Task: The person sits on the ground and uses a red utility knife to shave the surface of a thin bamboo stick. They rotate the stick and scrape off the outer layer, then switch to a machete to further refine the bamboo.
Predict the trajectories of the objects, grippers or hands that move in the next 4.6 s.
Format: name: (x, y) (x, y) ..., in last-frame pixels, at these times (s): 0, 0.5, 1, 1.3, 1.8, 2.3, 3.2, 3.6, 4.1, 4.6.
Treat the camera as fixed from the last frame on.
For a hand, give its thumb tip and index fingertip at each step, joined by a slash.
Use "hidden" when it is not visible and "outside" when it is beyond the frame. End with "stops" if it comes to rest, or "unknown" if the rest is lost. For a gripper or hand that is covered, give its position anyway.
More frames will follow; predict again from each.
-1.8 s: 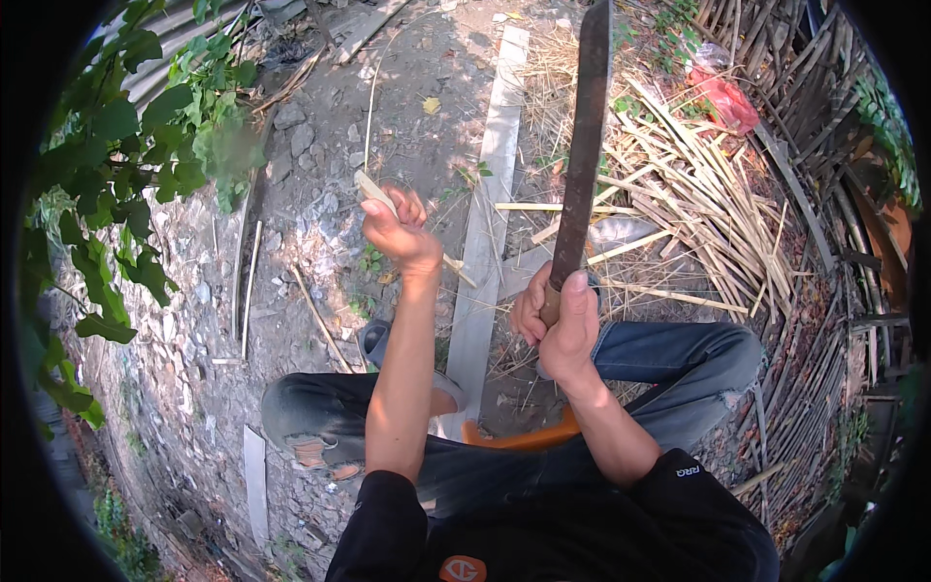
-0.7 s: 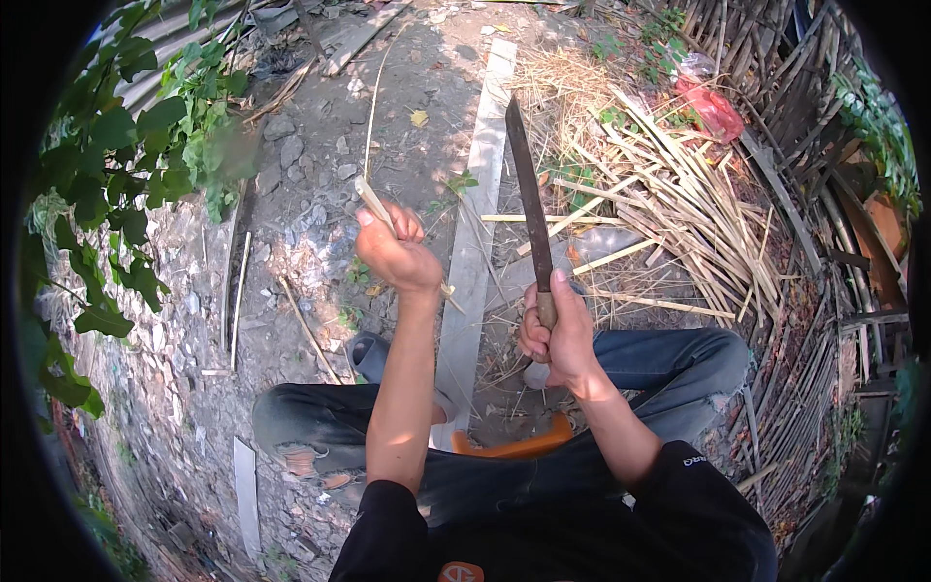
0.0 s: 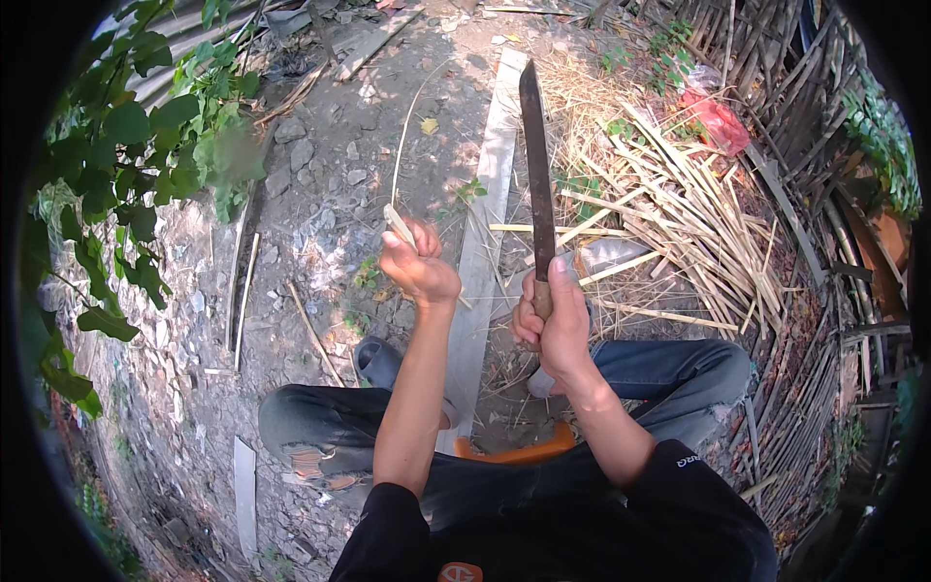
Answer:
dark-bladed machete: (540, 189) (484, 279) (472, 317) (561, 173) (750, 206) (574, 197) (533, 285) (514, 320) (647, 184) (502, 291)
thin bamboo strip: (410, 240) (425, 224) (409, 225) (402, 241) (443, 207) (465, 189) (494, 179) (489, 174) (471, 202) (459, 201)
left hand: (373, 231)/(416, 237) (400, 236)/(435, 242) (393, 222)/(427, 229) (384, 237)/(421, 243) (423, 202)/(454, 218) (448, 191)/(473, 210) (491, 190)/(505, 213) (475, 187)/(493, 206) (457, 194)/(481, 210) (451, 209)/(474, 219)
right hand: (562, 262)/(529, 297) (512, 327)/(496, 358) (489, 375)/(497, 380) (524, 259)/(538, 276) (644, 255)/(637, 273) (540, 268)/(552, 283) (523, 332)/(534, 346) (522, 351)/(531, 360) (599, 272)/(609, 287) (497, 362)/(514, 368)

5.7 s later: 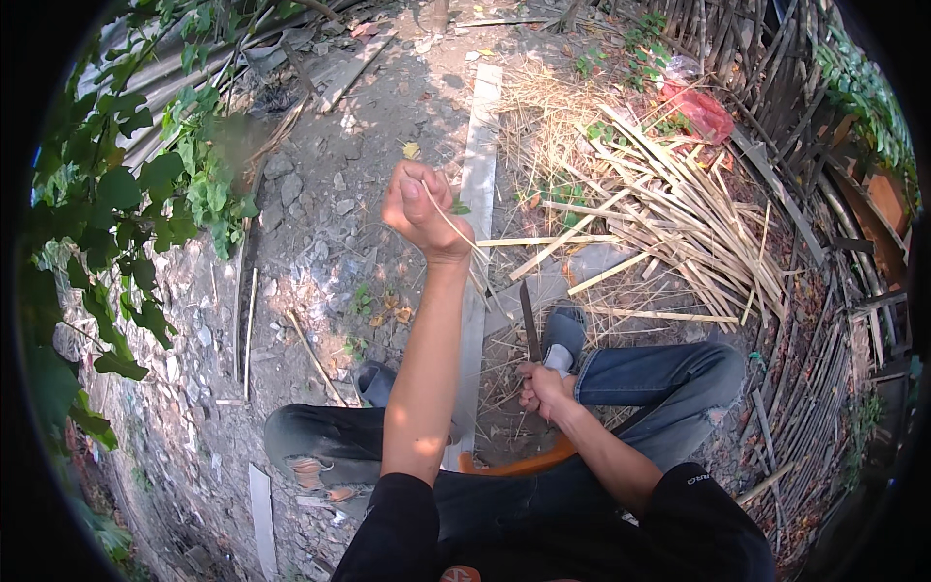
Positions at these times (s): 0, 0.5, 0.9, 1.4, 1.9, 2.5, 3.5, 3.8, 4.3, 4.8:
dark-bladed machete: (532, 340) (531, 279) (551, 178) (698, 235) (704, 220) (518, 240) (582, 258) (553, 238) (510, 294) (506, 331)
thin bamboo strip: (439, 210) (412, 241) (429, 264) (435, 224) (454, 212) (438, 242) (462, 260) (458, 268) (464, 269) (436, 240)
left hand: (396, 178)/(427, 191) (371, 190)/(409, 204) (317, 208)/(368, 219) (365, 183)/(414, 207) (387, 172)/(429, 200) (391, 169)/(434, 201) (439, 210)/(459, 243) (425, 213)/(441, 249) (452, 214)/(470, 242) (441, 207)/(459, 242)
right hand: (517, 358)/(520, 367) (516, 340)/(521, 358) (520, 276)/(530, 294) (577, 301)/(583, 325) (576, 287)/(576, 311) (511, 316)/(517, 328) (537, 333)/(537, 347) (528, 314)/(539, 330) (501, 355)/(512, 366) (501, 375)/(512, 384)

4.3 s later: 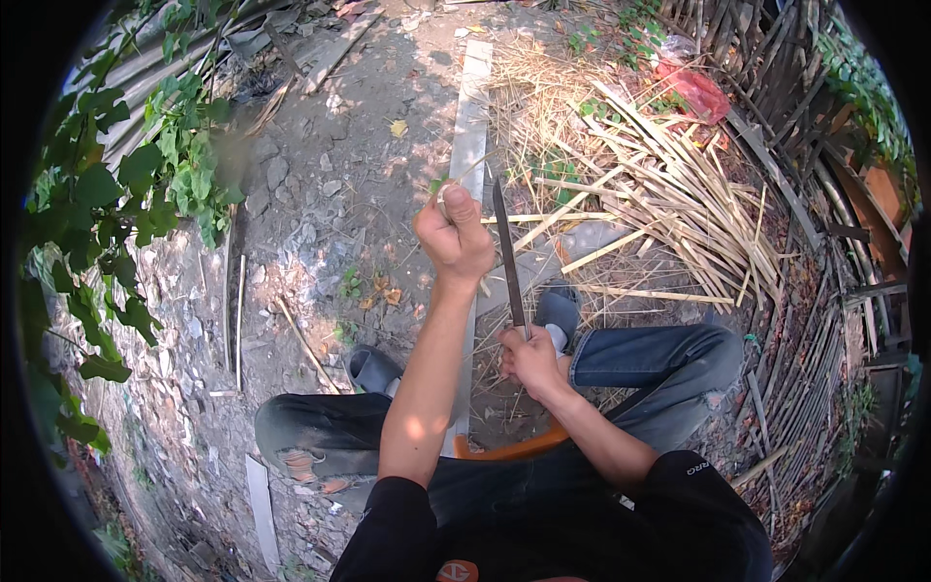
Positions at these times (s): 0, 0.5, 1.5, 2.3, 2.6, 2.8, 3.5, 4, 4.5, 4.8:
dark-bladed machete: (511, 271) (505, 309) (510, 304) (509, 267) (481, 301) (490, 302) (523, 337) (567, 247) (639, 242) (519, 277)
thin bamboo strip: (465, 244) (435, 214) (450, 224) (445, 254) (416, 243) (455, 240) (458, 183) (443, 198) (444, 197) (441, 216)
left hand: (453, 186)/(471, 216) (441, 178)/(459, 216) (451, 204)/(461, 242) (400, 215)/(429, 235) (364, 224)/(409, 231) (412, 195)/(442, 221) (447, 177)/(467, 204) (435, 192)/(451, 219) (441, 200)/(456, 219) (422, 203)/(440, 222)
right hand: (500, 334)/(512, 346) (500, 354)/(511, 364) (500, 352)/(504, 359) (495, 323)/(500, 330) (481, 354)/(486, 361) (483, 355)/(488, 368) (506, 365)/(507, 372) (534, 322)/(538, 331) (548, 306)/(546, 320) (511, 329)/(519, 339)

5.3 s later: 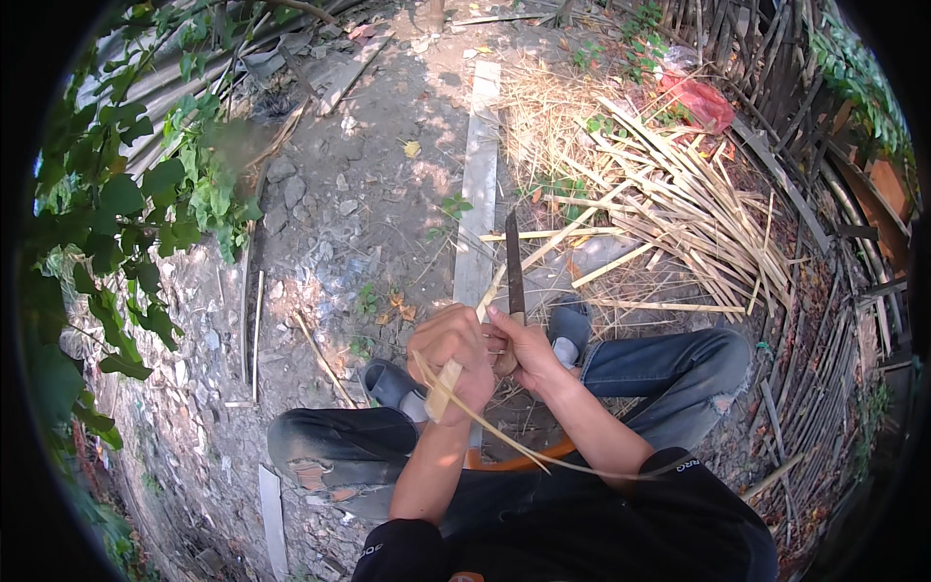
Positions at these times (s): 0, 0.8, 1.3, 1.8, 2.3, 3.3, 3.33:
dark-bladed machete: (515, 288) (492, 220) (464, 325) (524, 236) (479, 219) (692, 250) (686, 246)
thin bamboo strip: (480, 314) (495, 287) (398, 280) (391, 290) (418, 317) (444, 289) (444, 288)
left hand: (460, 410)/(468, 360) (473, 348)/(445, 309) (297, 210)/(335, 183) (301, 277)/(326, 240) (406, 330)/(421, 287) (369, 304)/(418, 288) (375, 300)/(422, 285)
right hand: (491, 313)/(497, 320) (490, 320)/(492, 301) (463, 361)/(467, 349) (455, 343)/(486, 344) (443, 320)/(458, 316) (630, 265)/(639, 286) (625, 265)/(634, 286)

